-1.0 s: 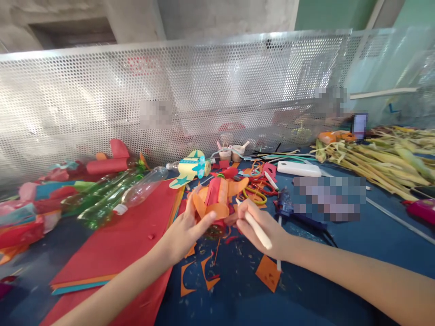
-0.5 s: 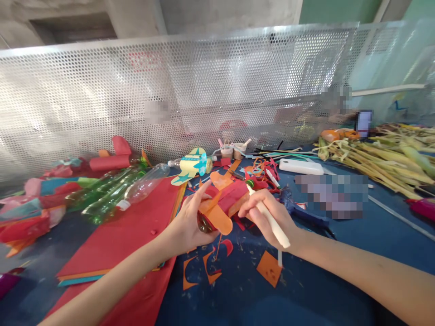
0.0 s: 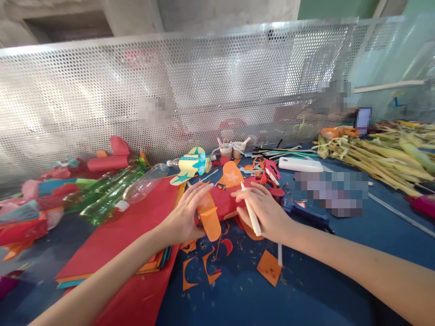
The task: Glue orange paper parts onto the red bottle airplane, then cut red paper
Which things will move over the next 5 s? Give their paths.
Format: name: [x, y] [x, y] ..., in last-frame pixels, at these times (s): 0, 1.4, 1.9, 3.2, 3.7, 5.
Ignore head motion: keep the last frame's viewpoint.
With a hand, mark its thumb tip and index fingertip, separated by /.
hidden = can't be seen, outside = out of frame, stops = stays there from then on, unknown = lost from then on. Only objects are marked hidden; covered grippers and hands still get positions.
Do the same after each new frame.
white marker pen: [251, 210] [243, 238] [241, 238] [235, 239] [242, 235] [238, 244]
left hand: [207, 227]/[212, 187] [213, 226]/[208, 195] stops
right hand: [240, 208]/[236, 205] [236, 238]/[234, 237] [236, 241]/[231, 237] [231, 240]/[228, 241] [238, 234]/[236, 240] [234, 243]/[230, 248]

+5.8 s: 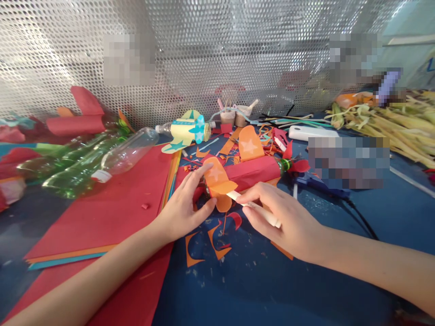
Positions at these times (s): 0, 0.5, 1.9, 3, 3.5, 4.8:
right hand: [245, 208]/[243, 210] [255, 212]/[254, 219] [241, 214]/[238, 217] [250, 211]/[245, 212] [249, 213]/[245, 214] [251, 209]/[247, 212]

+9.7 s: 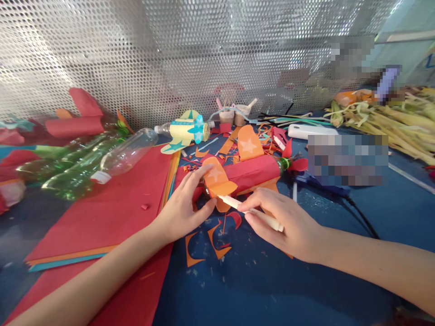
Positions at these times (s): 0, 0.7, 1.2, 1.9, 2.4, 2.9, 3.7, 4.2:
white marker pen: [251, 212] [261, 213] [262, 208] [262, 208] [263, 208] [263, 208] [254, 211] [254, 211]
right hand: [247, 215]/[243, 216] [258, 212]/[253, 219] [257, 206]/[252, 214] [256, 207]/[253, 213] [259, 206]/[255, 213] [257, 207]/[253, 213] [250, 214]/[244, 216] [250, 214]/[244, 217]

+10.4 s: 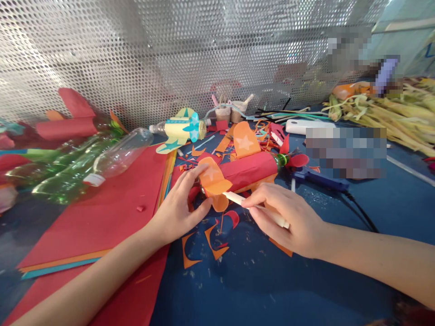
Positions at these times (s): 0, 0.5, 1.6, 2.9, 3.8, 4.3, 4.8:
right hand: [252, 207]/[248, 215] [253, 208]/[250, 215] [254, 207]/[251, 215] [249, 212]/[247, 218] [252, 210]/[248, 217] [256, 223]/[245, 222] [251, 220]/[242, 227]

